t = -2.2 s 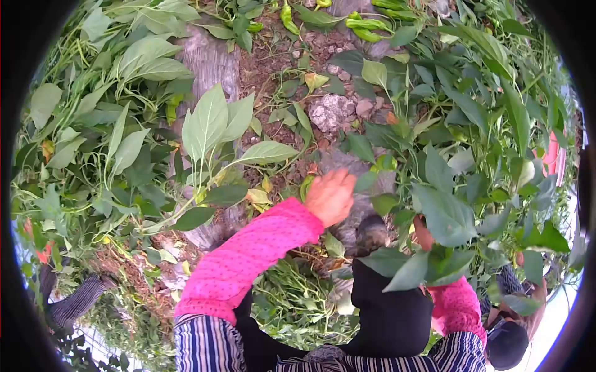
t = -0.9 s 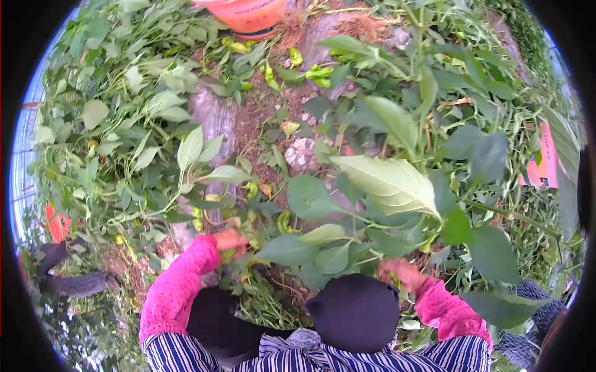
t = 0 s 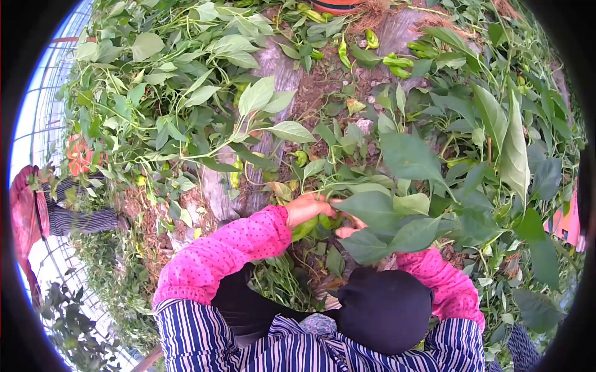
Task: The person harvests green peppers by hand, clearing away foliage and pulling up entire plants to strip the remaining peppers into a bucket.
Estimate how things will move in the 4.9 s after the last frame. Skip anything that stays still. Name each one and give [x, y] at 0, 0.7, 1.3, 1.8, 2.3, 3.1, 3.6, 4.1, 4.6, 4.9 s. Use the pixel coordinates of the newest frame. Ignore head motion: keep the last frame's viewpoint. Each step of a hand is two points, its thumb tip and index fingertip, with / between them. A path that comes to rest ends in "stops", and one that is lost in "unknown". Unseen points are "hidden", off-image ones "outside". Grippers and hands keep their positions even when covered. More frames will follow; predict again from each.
leafy pepper plant: [447, 195] [448, 198] [454, 187] [478, 187] [486, 199] [490, 100] [475, 121] [469, 136] [542, 177] [542, 177]
bunch of green peppers: [309, 226] [317, 240] [290, 181] outside hidden hidden hidden hidden hidden hidden
long-stemmed green pepper: hidden hidden hidden hidden hidden [472, 133] [446, 207] [463, 260] [486, 229] [493, 236]
left hand: [334, 211]/[339, 210] [323, 242]/[313, 236] [284, 150]/[299, 158] unknown
right hand: [350, 222]/[338, 215] [341, 239]/[348, 233] [415, 250]/[410, 230] [396, 248]/[401, 214] [415, 261]/[413, 241] [479, 119]/[488, 122] [446, 167]/[439, 179] [463, 224]/[455, 236] [504, 187]/[499, 170] [471, 235]/[474, 215]

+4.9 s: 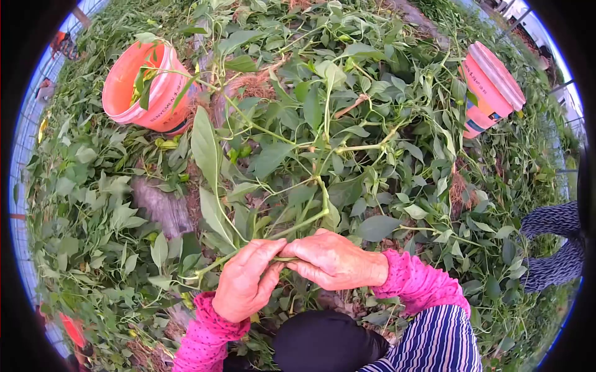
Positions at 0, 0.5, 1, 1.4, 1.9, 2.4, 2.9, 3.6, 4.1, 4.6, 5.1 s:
leafy pepper plant: [321, 167] [321, 167] [321, 167] [321, 167] [312, 164] [334, 182] [350, 195] [330, 200] [327, 200] [332, 201] [337, 203]
long-stemmed green pepper: [328, 251] [338, 256] [351, 262] [283, 273] [302, 352] [293, 211] [290, 271] [337, 248] [269, 274] [261, 222] [281, 233]
left hand: [278, 268]/[283, 239] [300, 320]/[292, 305] [300, 296]/[289, 247] [308, 278]/[301, 248] [312, 344]/[310, 314] [292, 225]/[279, 212] [298, 274]/[286, 263] [336, 259]/[328, 240] [280, 274]/[268, 266] [264, 235]/[260, 224] [289, 245]/[284, 233]
right hand: [292, 270]/[283, 255] [315, 314]/[321, 305] [329, 238]/[319, 234] [276, 266]/[263, 251] [289, 125]/[304, 108] [315, 150]/[323, 116] [380, 230]/[368, 194] [286, 212]/[288, 202] [296, 217]/[297, 210] [299, 228]/[296, 225] [304, 232]/[303, 228]

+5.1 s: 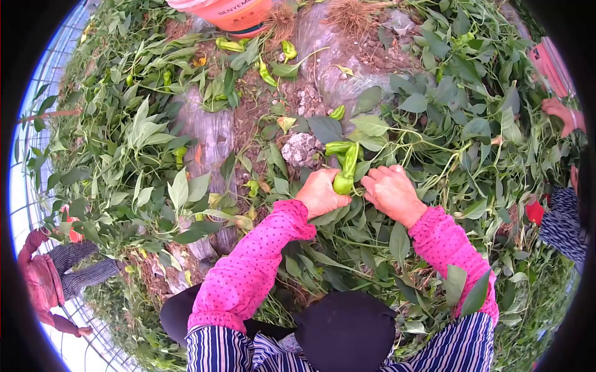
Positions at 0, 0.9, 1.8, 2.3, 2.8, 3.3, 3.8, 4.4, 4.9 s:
leafy pepper plant: [419, 177] [419, 175] [416, 174] [409, 176] [412, 165] [409, 163] [419, 173] [437, 188] [423, 179]
long-stemmed green pepper: [343, 183] [316, 214] [334, 215] [287, 153] [324, 153] outside hidden hidden hidden
cluster of green peppers: [341, 149] [341, 149] [341, 149] [341, 149] [341, 149] [341, 149] [316, 195] [274, 268] outside
left hand: [347, 200]/[346, 184] [325, 231]/[323, 221] [323, 219]/[330, 208] [292, 168]/[288, 151] [342, 177]/[340, 158] [300, 88]/[292, 57] [347, 198]/[353, 185] [283, 219]/[291, 234] [224, 11]/[217, 14]
right hand: [369, 192]/[370, 188] [381, 193]/[381, 190] [376, 180]/[376, 175] [368, 189]/[373, 185] [373, 190]/[374, 187] [369, 187]/[367, 180] [362, 207]/[362, 196] [379, 229]/[385, 223] [378, 225]/[384, 220]

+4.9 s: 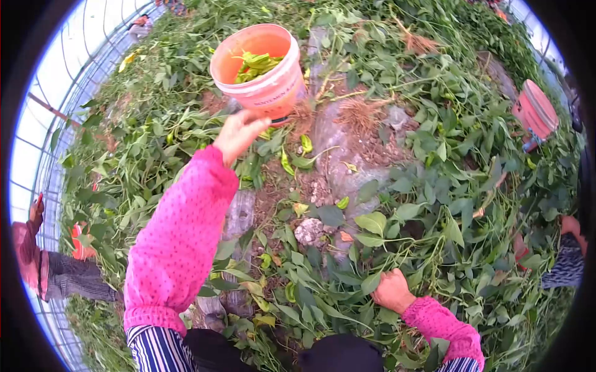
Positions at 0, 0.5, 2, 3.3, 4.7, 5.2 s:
leafy pepper plant: [410, 251] [422, 254] [396, 187] hidden hidden hidden
pair of green peppers: hidden hidden [379, 203] [259, 241] hidden hidden
left hand: [272, 121]/[263, 117] [418, 274]/[420, 242] [361, 248]/[359, 238] [243, 227]/[251, 219] [199, 332]/[199, 326] [209, 340]/[209, 336]
right hand: [372, 291]/[377, 287] [387, 314]/[388, 297] [393, 166]/[379, 169] [267, 249]/[271, 235] [199, 227]/[204, 219] [240, 233]/[246, 227]

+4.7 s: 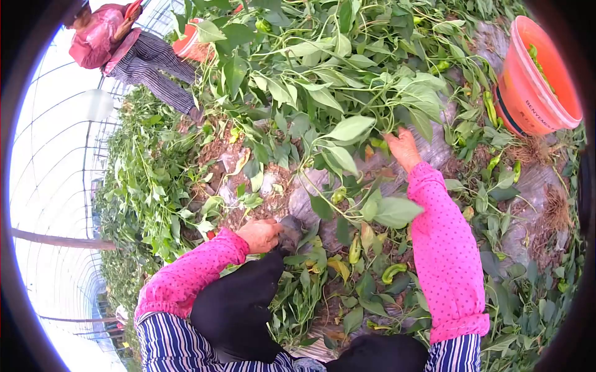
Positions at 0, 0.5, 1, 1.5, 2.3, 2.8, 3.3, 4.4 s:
uprooted pepper plant with roots: [298, 79] [298, 79] [298, 79] [309, 51] [305, 5] [279, 5] [286, 47] [291, 29]
slender green pepper: hidden hidden hidden hidden hidden hidden [343, 40] [403, 69]
left hand: [275, 239]/[279, 230] [280, 257]/[281, 250] [323, 240]/[329, 230] [323, 102]/[323, 72] [313, 22]/[317, 16] [280, 20]/[285, 23] [273, 85]/[273, 86] [340, 54]/[332, 52]
right hand: [381, 135]/[387, 129] [427, 194]/[430, 188] [484, 225]/[481, 224] [493, 225]/[489, 227] [463, 129]/[462, 130] outside [331, 62]/[334, 58] [401, 65]/[394, 73]

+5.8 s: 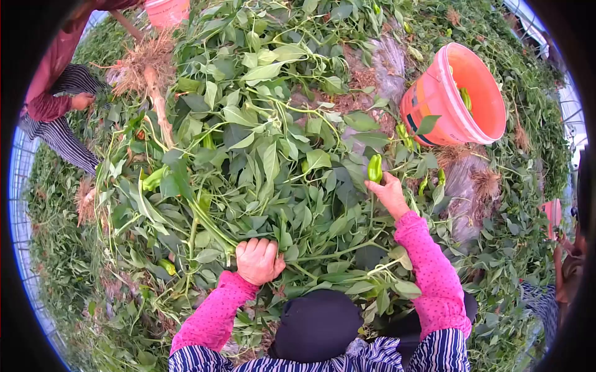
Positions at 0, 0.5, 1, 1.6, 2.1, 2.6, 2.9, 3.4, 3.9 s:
uprooted pepper plant with roots: [200, 209] [199, 212] [204, 213] [201, 204] [202, 206] [201, 209] [204, 213] [214, 220] [208, 225]
slender green pepper: [374, 169] [387, 203] [395, 234] [381, 234] [426, 227] [433, 245] [506, 237] [484, 105] [479, 142]
left hand: [280, 256]/[273, 248] [280, 256]/[273, 249] [282, 255]/[276, 247] [285, 254]/[274, 249] [284, 255]/[275, 247] [284, 253]/[278, 245] [284, 252]/[276, 250] [285, 248]/[278, 246] [156, 196]/[141, 181]
right hand: [366, 184]/[373, 180] [388, 204]/[384, 208] [401, 237]/[398, 239] [385, 248]/[391, 248] [430, 232]/[425, 240] [444, 251]/[443, 258] [506, 246]/[496, 245] [470, 115]/[478, 94] [284, 266]/[277, 244]

